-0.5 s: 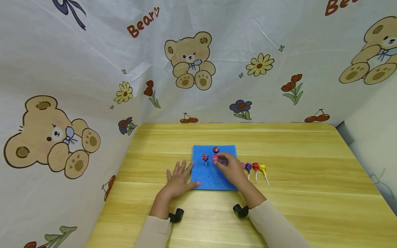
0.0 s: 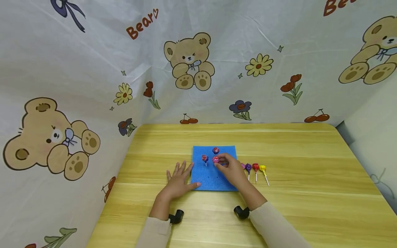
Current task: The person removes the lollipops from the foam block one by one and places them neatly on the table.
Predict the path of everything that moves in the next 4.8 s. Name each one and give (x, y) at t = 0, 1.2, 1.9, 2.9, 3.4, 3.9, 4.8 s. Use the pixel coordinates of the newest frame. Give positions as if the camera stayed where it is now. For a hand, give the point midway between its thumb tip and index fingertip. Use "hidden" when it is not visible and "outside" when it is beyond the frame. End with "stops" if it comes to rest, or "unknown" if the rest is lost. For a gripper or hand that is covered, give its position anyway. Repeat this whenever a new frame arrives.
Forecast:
pink lollipop: (216, 160) (221, 157) (232, 157) (260, 158) (267, 158) (272, 160) (270, 167)
right hand: (218, 161) (223, 158) (234, 158) (263, 159) (271, 159) (275, 160) (273, 167)

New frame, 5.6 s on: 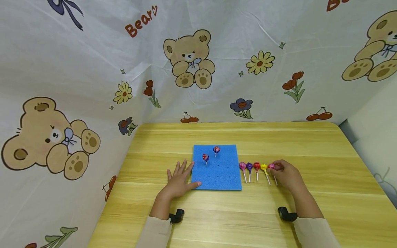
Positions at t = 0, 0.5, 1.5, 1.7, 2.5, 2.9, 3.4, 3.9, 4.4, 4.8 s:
right hand: (274, 168) (278, 161) (262, 157) (254, 158) (230, 162) (221, 162) (210, 160) (208, 159) stops

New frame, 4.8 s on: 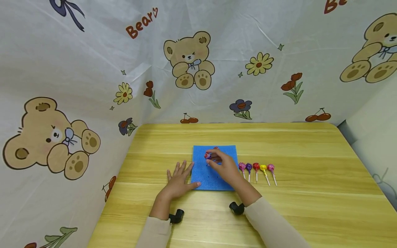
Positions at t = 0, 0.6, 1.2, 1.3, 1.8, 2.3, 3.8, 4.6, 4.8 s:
purple and red lollipop: (208, 156) (213, 157) (224, 157) (227, 157) (240, 156) (253, 156) (280, 163) (278, 168) (278, 168)
right hand: (209, 157) (213, 157) (225, 158) (228, 157) (241, 155) (254, 155) (282, 162) (282, 168) (282, 168)

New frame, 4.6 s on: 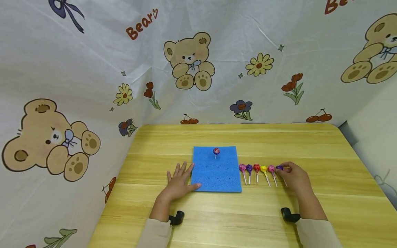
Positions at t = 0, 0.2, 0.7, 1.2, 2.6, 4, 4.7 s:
right hand: (283, 169) (283, 169) (284, 168) (288, 162) (255, 158) (220, 153) (217, 152)

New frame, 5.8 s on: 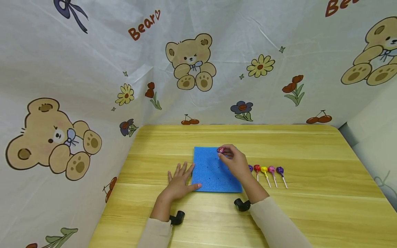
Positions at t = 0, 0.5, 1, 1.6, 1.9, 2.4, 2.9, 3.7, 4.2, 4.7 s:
purple and pink lollipop: (221, 150) (226, 150) (240, 151) (259, 152) (268, 154) (282, 156) (290, 156) (293, 166) (291, 170) (289, 170)
right hand: (222, 151) (228, 151) (241, 152) (262, 154) (270, 155) (286, 157) (293, 158) (296, 168) (295, 171) (294, 171)

